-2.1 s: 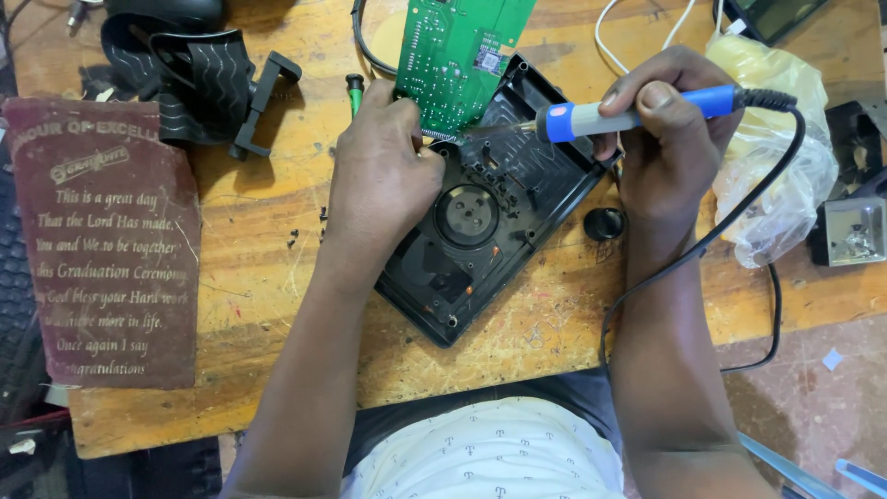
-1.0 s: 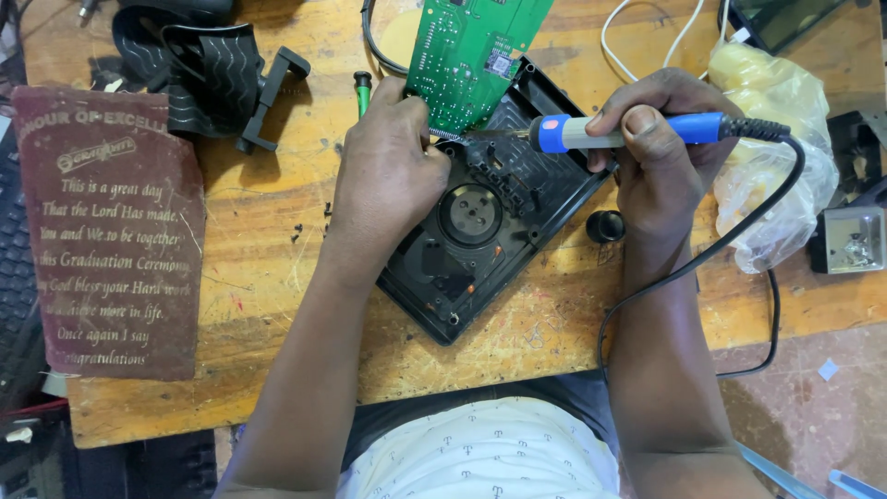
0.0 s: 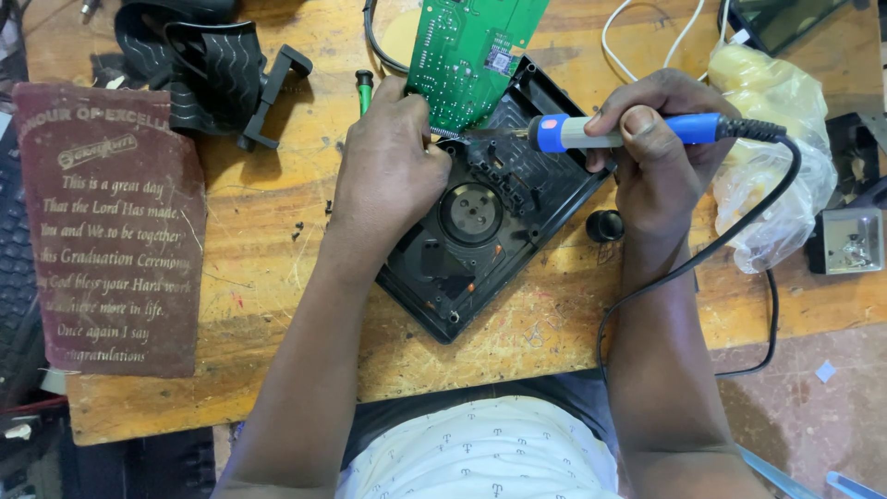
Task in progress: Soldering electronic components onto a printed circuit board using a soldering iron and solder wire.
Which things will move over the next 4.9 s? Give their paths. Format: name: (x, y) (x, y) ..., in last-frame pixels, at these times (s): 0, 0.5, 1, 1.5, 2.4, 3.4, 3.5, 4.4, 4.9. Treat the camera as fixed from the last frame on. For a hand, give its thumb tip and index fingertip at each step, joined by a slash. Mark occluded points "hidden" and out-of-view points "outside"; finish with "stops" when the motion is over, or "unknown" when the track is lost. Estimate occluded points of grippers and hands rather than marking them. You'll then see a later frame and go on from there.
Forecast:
blue and grey soldering iron: (600, 132) (598, 132) (599, 134) (605, 132) (608, 130) (622, 132) (612, 133) (615, 130) (603, 133)
right hand: (631, 116)/(601, 124) (630, 116)/(599, 124) (629, 118)/(599, 127) (636, 116)/(607, 125) (638, 117)/(611, 124) (661, 120)/(631, 126) (646, 121)/(617, 126) (650, 117)/(621, 124) (636, 118)/(608, 125)

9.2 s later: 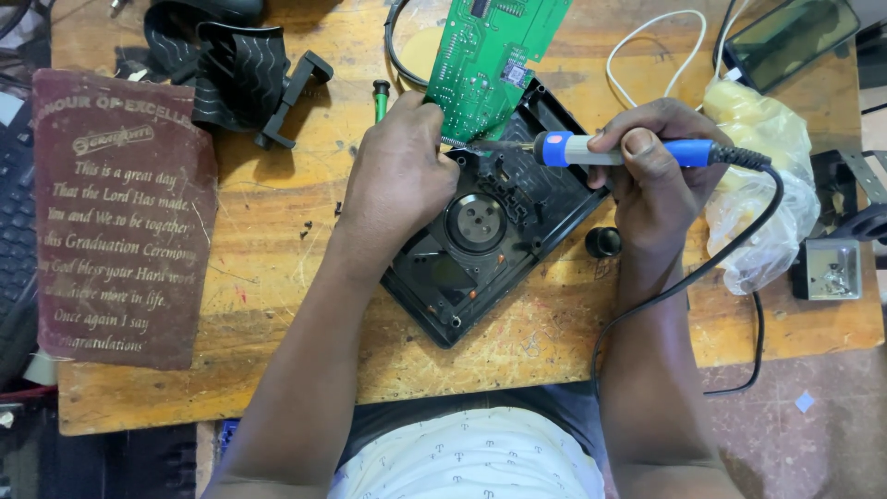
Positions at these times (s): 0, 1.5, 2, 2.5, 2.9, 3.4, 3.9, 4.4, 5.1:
blue and grey soldering iron: (603, 151) (773, 81) outside outside outside stops
green and yellow circuit board: (492, 58) (477, 42) (477, 45) (475, 44) (480, 45) (480, 45) (483, 45) (589, 9) outside
white spool of solder wire: hidden hidden hidden hidden hidden hidden (430, 177) (405, 168) (371, 155)
left hand: (429, 163)/(420, 155) (438, 151)/(430, 148) (437, 156)/(424, 156) (437, 155)/(424, 154) (440, 160)/(426, 145) (443, 158)/(429, 142) (439, 142)/(430, 144) (398, 92)/(394, 108) (521, 72)/(500, 45)
right hand: (629, 139)/(605, 144) (823, 93)/(795, 85) outside outside outside (617, 239)/(601, 210) (509, 71)/(507, 22) (614, 14)/outside (611, 9)/(583, 1)

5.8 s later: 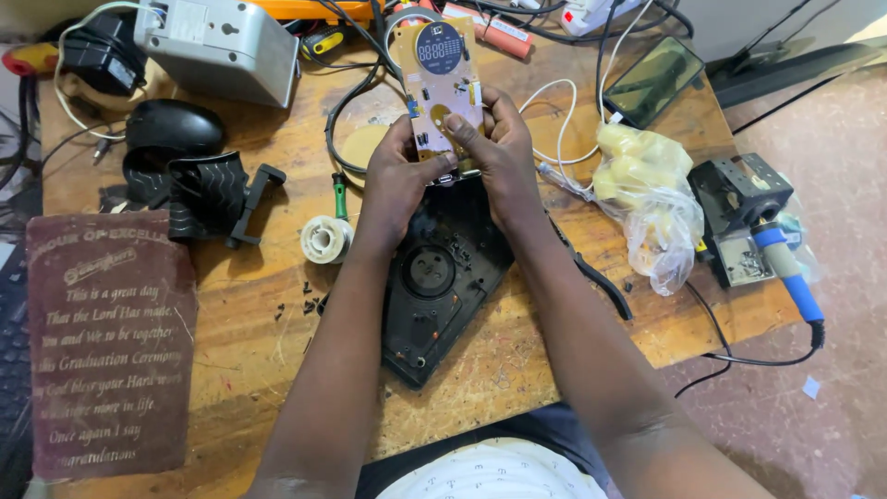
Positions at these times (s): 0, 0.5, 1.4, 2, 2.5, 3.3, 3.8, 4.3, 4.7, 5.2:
left hand: (457, 158)/(444, 114) (449, 156)/(441, 123) (449, 156)/(445, 121) (451, 148)/(438, 125) (415, 122)/(432, 114) (422, 123)/(446, 124) stops
right hand: (450, 119)/(459, 94) (449, 124)/(450, 111) (452, 125)/(461, 119) (472, 109)/(470, 98) (478, 107)/(465, 113) (487, 106)/(471, 119) (486, 102)/(467, 120) (486, 101)/(470, 122) (487, 101)/(470, 124) (488, 102)/(477, 119)

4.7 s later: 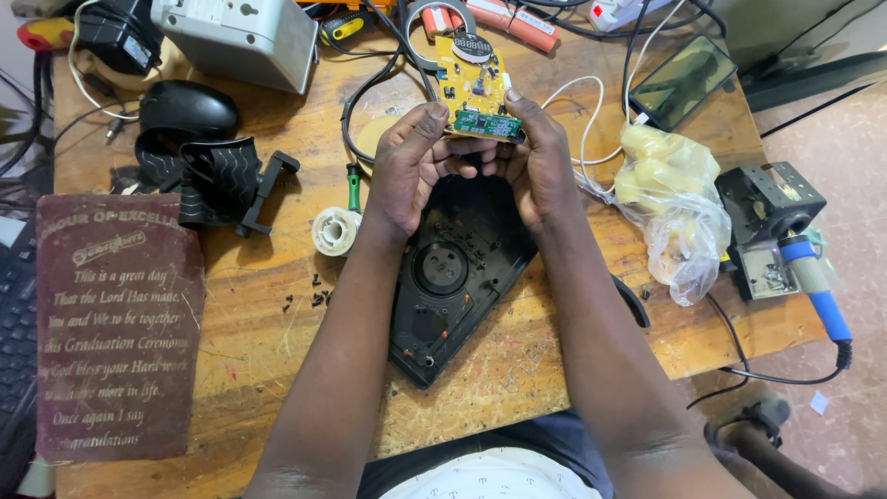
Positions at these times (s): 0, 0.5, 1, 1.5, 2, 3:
green and yellow circuit board: (477, 86) (478, 79) (488, 55) (495, 48) (503, 62) (495, 56)
left hand: (444, 112)/(467, 110) (444, 113)/(465, 111) (444, 113)/(453, 101) (443, 117)/(446, 102) (448, 127)/(446, 109) (449, 131)/(452, 107)
right hand: (511, 95)/(492, 118) (513, 95)/(499, 113) (515, 97)/(510, 89) (511, 104)/(510, 86) (510, 115)/(507, 95) (510, 107)/(507, 99)

